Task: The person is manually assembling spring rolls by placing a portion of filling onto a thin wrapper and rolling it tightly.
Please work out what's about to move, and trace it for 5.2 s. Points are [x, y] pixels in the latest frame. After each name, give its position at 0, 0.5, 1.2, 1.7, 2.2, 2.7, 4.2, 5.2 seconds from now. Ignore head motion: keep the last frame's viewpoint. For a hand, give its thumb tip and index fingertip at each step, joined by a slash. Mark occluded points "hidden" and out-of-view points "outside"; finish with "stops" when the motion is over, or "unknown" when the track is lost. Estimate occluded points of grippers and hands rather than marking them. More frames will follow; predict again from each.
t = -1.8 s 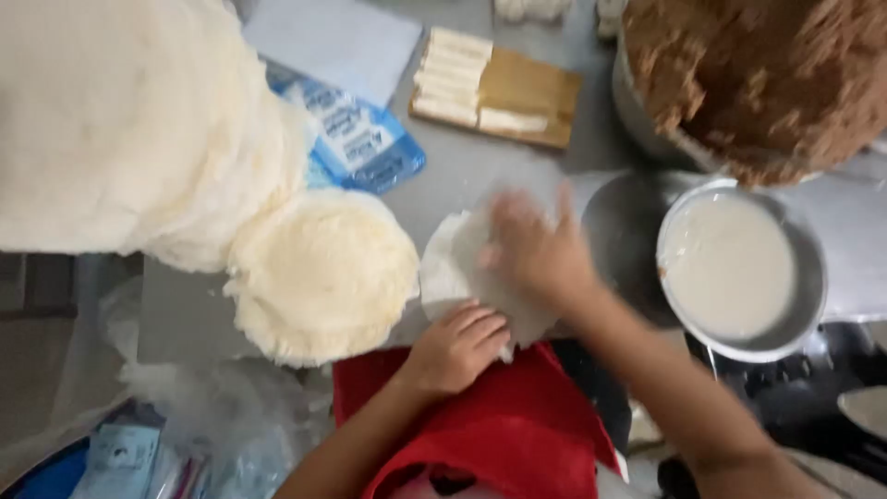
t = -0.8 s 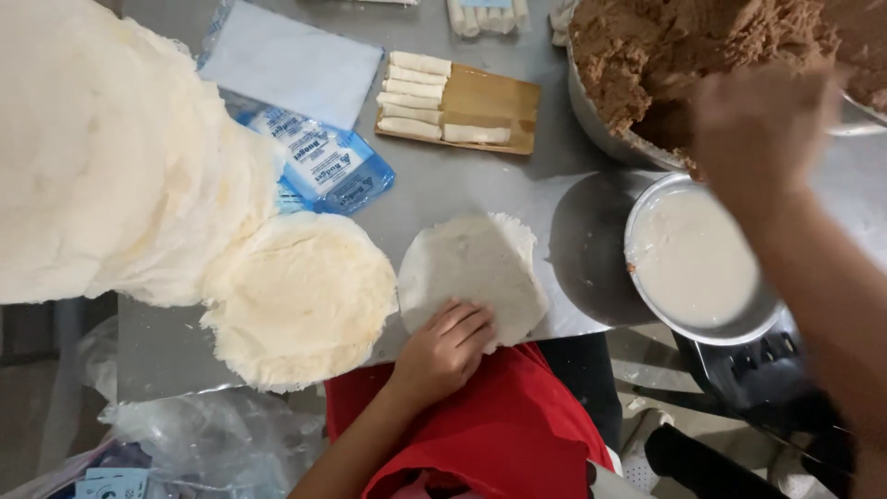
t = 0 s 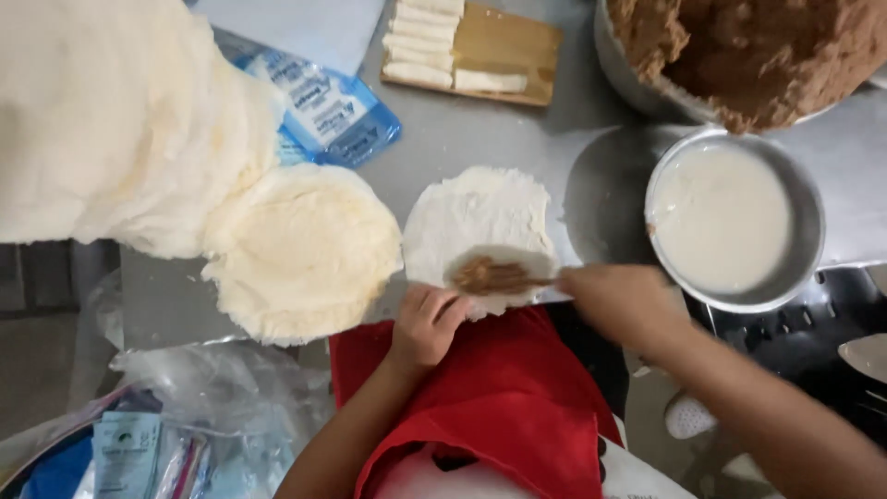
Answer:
thin wrapper made into a spring roll: [480, 238] [473, 245] [476, 224] [478, 223] [477, 219] [497, 221] [486, 189] [531, 94]
metal fork: [524, 280] [537, 273] hidden hidden [808, 135] stops
left hand: [472, 304]/[471, 301] [479, 317]/[472, 315] [492, 247]/[496, 234] [484, 277]/[486, 278] [457, 256]/[456, 241] [493, 266]/[490, 259] [469, 192]/[464, 191] [488, 89]/[494, 63]
right hand: [587, 286]/[568, 289] [619, 277]/[606, 288] [759, 168]/[750, 116] [481, 314]/[482, 251] [491, 258]/[484, 249] [542, 257]/[526, 256] [510, 210]/[495, 198] [551, 107]/[545, 95]

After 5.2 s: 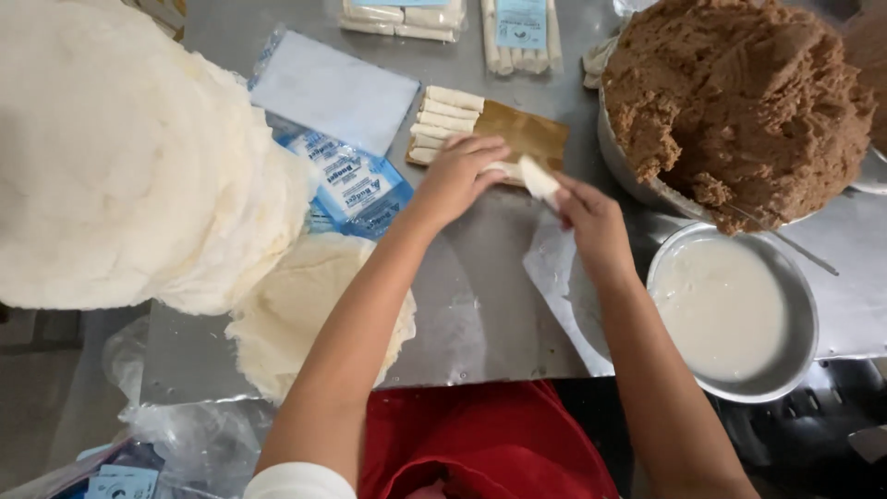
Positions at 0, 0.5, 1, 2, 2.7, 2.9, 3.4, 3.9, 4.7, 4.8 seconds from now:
thin wrapper made into a spring roll: [542, 183] [501, 159] [480, 143] [495, 147] stops
thin wrapper made into a spring roll: hidden hidden hidden [486, 290] [485, 317] [483, 318] [495, 322] [495, 322] [492, 307] [495, 307]
metal fork: [787, 243] [787, 243] [787, 243] [787, 243] [787, 243] [787, 243] hidden hidden [535, 357] [585, 356]
left hand: [503, 175]/[509, 154] [479, 171]/[487, 117] [388, 322]/[377, 310] [481, 337]/[491, 331] [499, 391]/[500, 377] [512, 410]/[506, 378] [438, 310]/[433, 283] [483, 383]/[500, 362] [479, 376]/[478, 374] [477, 366]/[480, 372]
right hand: [559, 195]/[554, 182] [531, 169]/[513, 150] [493, 179]/[496, 137] [660, 298]/[674, 264] [470, 323]/[478, 261] [499, 278]/[515, 226] [777, 235]/[771, 250] [781, 174]/[849, 239] [602, 366]/[593, 370] [644, 382]/[644, 373]

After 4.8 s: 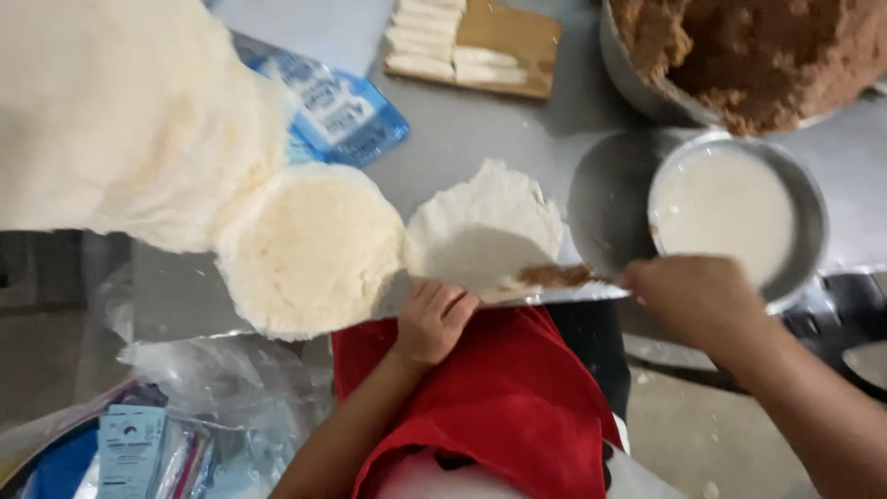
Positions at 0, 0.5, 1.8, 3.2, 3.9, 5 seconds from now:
thin wrapper made into a spring roll: [488, 233] [487, 244] [482, 242] [482, 245] [487, 225] [505, 215]
metal fork: [582, 277] hidden [528, 287] [513, 247] [793, 124] [793, 124]
left hand: [470, 293]/[474, 299] [486, 302]/[484, 309] [492, 322]/[481, 321] [477, 332]/[483, 318] [499, 297]/[508, 268] [492, 261]/[487, 222]
right hand: [642, 301]/[642, 293] [745, 226]/[744, 178] [580, 296]/[584, 303] [575, 253]/[569, 260] [582, 186]/[611, 147] [533, 263]/[523, 251]

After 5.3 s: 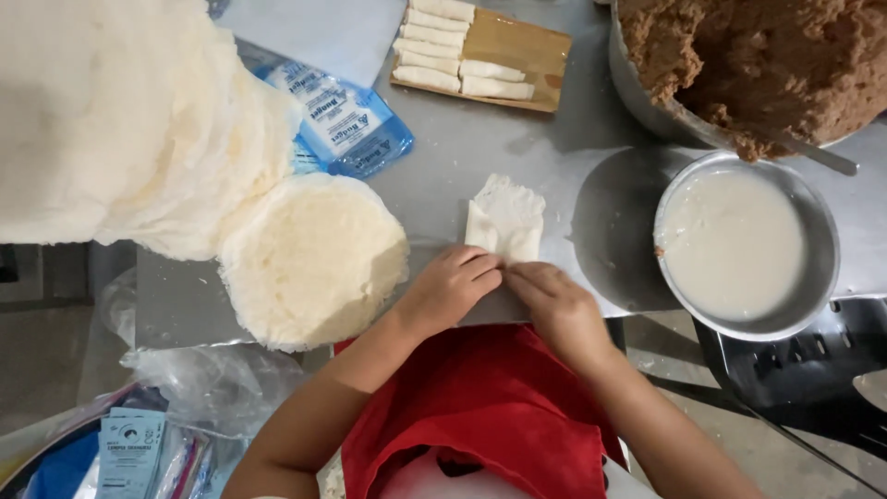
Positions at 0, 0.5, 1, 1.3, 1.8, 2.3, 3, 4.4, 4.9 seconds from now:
thin wrapper made into a spring roll: [504, 226] [512, 234] [508, 229] [496, 228] [492, 218] [500, 213] [507, 175] [506, 87] [493, 68]
left hand: [500, 279]/[495, 278] [502, 279]/[502, 275] [503, 274]/[503, 276] [496, 273]/[514, 259] [483, 264]/[485, 259] [494, 215]/[487, 211] [492, 161]/[485, 159] [489, 127]/[487, 77] [381, 129]/[375, 90]
right hand: [524, 289]/[502, 281] [531, 296]/[547, 261] [539, 285]/[523, 278] [519, 285]/[500, 280] [513, 257]/[507, 246] [517, 235]/[509, 225] [526, 163]/[525, 146] [537, 65]/[541, 51] [488, 120]/[501, 57]

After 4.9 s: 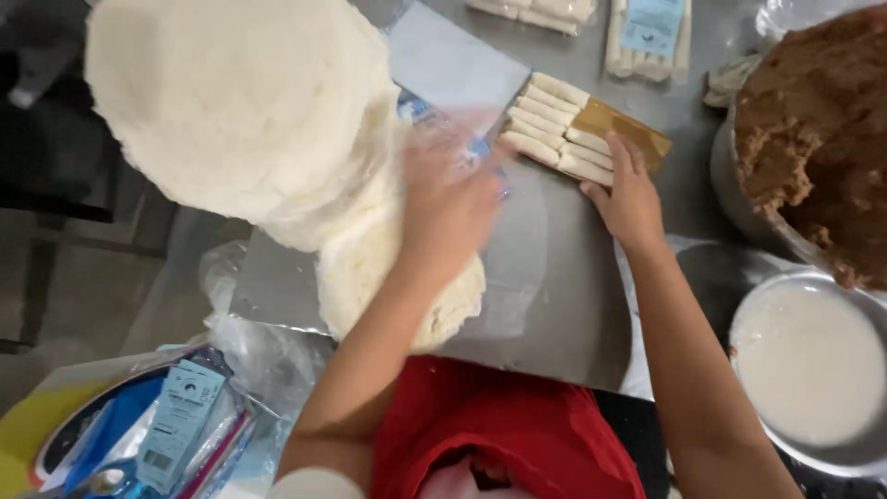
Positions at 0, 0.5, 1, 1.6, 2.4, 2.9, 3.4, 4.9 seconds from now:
small stack of round wrappers: [388, 274] [388, 274] [401, 274] [492, 376] [592, 263] [588, 283] [580, 280] [631, 264]
left hand: [505, 181]/[514, 151] [314, 151]/[314, 110] [432, 331]/[434, 321] [472, 383]/[485, 364] [531, 292]/[535, 288] [546, 295]/[518, 283] [527, 304]/[511, 270] [495, 297]/[530, 277]
right hand: [583, 186]/[609, 135] [564, 250]/[573, 216] [524, 334]/[519, 296] [544, 350]/[537, 328] [578, 291]/[576, 283] [597, 307]/[593, 290] [570, 324]/[573, 312] [693, 324]/[711, 262]

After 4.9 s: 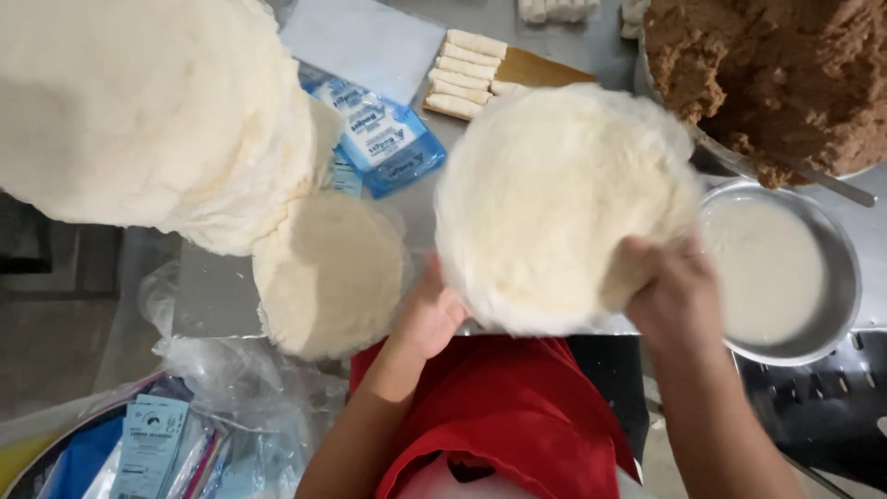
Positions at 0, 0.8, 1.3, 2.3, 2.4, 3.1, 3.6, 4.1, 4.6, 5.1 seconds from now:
small stack of round wrappers: [565, 208] [537, 220] [534, 234] [539, 235] [540, 239] [529, 250] [513, 262] [563, 289] [597, 244] [405, 181]
single thin white wrapper: hidden hidden hidden hidden hidden [498, 317] [497, 336] [489, 303] [463, 267] [457, 354]
left hand: [436, 266]/[472, 241] [484, 267]/[488, 277] [485, 264]/[482, 259] [496, 262]/[469, 269] [491, 262]/[471, 255] [492, 261]/[491, 238] [507, 275]/[486, 222] [477, 252]/[482, 237] [448, 237]/[432, 220] [441, 359]/[431, 346]
right hand: [630, 253]/[638, 190] [483, 287]/[502, 253] [487, 278]/[496, 258] [539, 273]/[541, 264] [538, 278]/[544, 262] [549, 301]/[549, 268] [543, 295]/[521, 266] [549, 251]/[553, 236] [641, 206]/[638, 208] [515, 353]/[503, 338]

